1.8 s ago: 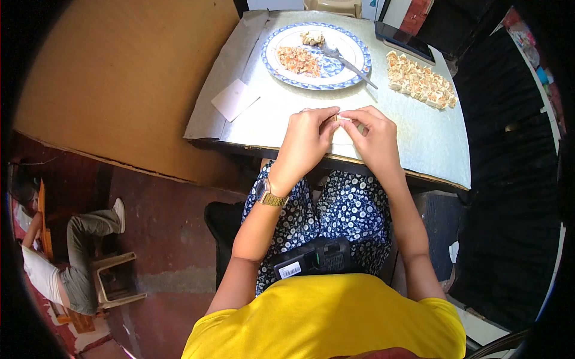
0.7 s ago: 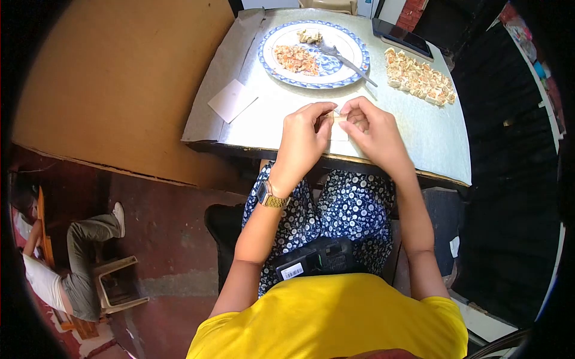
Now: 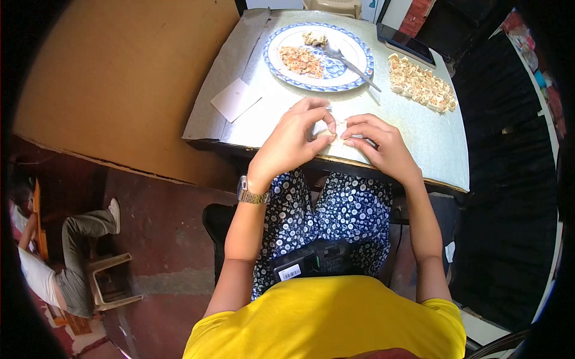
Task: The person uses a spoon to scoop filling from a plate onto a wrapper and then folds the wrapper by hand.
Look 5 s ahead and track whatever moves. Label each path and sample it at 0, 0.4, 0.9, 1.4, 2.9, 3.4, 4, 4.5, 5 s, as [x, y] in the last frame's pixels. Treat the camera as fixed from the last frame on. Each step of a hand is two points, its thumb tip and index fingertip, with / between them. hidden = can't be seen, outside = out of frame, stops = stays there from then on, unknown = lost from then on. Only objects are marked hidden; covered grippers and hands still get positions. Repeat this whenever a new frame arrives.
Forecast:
dumpling wrapper with filling: [339, 133] [340, 133] [340, 134] [337, 132] [326, 126] [332, 130] [335, 133] [332, 135] [329, 137]
left hand: [328, 132]/[327, 125] [329, 149]/[330, 145] [327, 141]/[326, 135] [328, 136]/[324, 131] [310, 142]/[307, 120] [321, 139]/[324, 128] [320, 145]/[327, 133] stops
right hand: [351, 144]/[346, 135] [347, 130]/[337, 121] [350, 142]/[343, 129] [341, 139]/[337, 126] [344, 127]/[343, 117] [344, 138]/[341, 124] [342, 147]/[338, 134] stops

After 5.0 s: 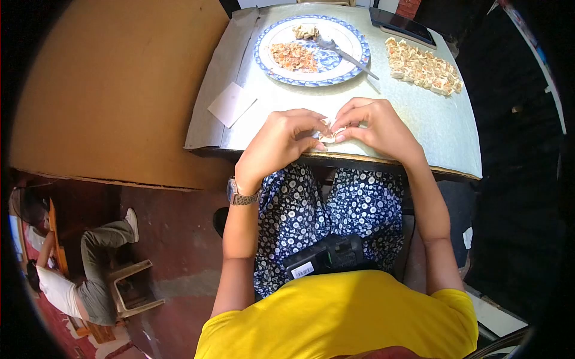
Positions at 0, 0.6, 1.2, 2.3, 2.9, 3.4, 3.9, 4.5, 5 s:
left hand: [320, 140]/[324, 130] [320, 134]/[322, 118] [321, 138]/[314, 103] [324, 140]/[318, 101] [320, 142]/[313, 102] [327, 143]/[316, 106] [325, 142]/[320, 104] [327, 143]/[323, 101] [332, 145]/[325, 99]
right hand: [341, 140]/[335, 128] [339, 142]/[334, 130] [345, 142]/[341, 113] [347, 137]/[346, 127] [352, 142]/[347, 126] [350, 139]/[350, 131] [348, 134]/[344, 117] [346, 141]/[346, 127] [349, 140]/[344, 124]

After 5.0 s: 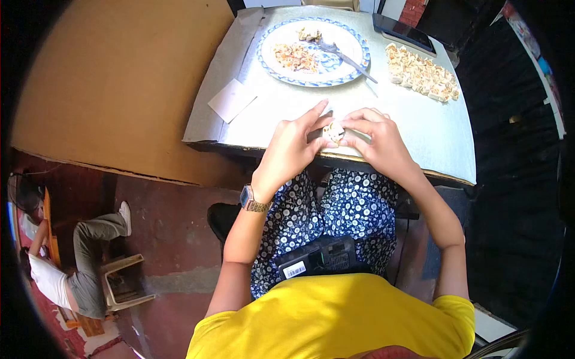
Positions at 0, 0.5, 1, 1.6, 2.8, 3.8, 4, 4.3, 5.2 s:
left hand: [329, 144]/[324, 99] [332, 140]/[321, 91] [331, 139]/[328, 91] [333, 140]/[334, 91] [324, 139]/[319, 92] [323, 139]/[316, 97] [323, 142]/[314, 95] [328, 141]/[321, 92] [333, 143]/[314, 93]

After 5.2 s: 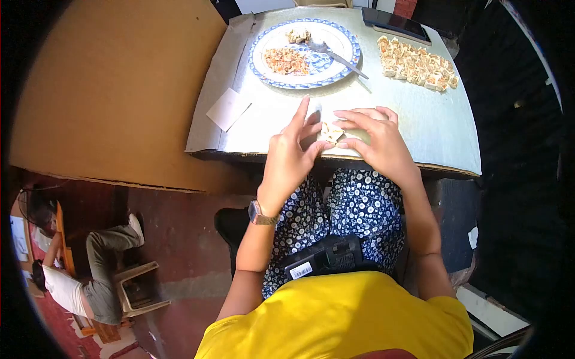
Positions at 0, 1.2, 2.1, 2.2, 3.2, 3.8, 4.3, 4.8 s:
left hand: [327, 143]/[303, 95] [330, 147]/[312, 89] [337, 144]/[306, 90] [337, 145]/[306, 90] [333, 145]/[304, 92] [331, 148]/[307, 93] [332, 146]/[314, 94] [332, 145]/[321, 93]
right hand: [343, 141]/[338, 114] [339, 144]/[340, 117] [345, 139]/[342, 123] [345, 139]/[342, 123] [343, 141]/[341, 128] [354, 137]/[353, 125] [347, 135]/[349, 129] [347, 140]/[349, 134]

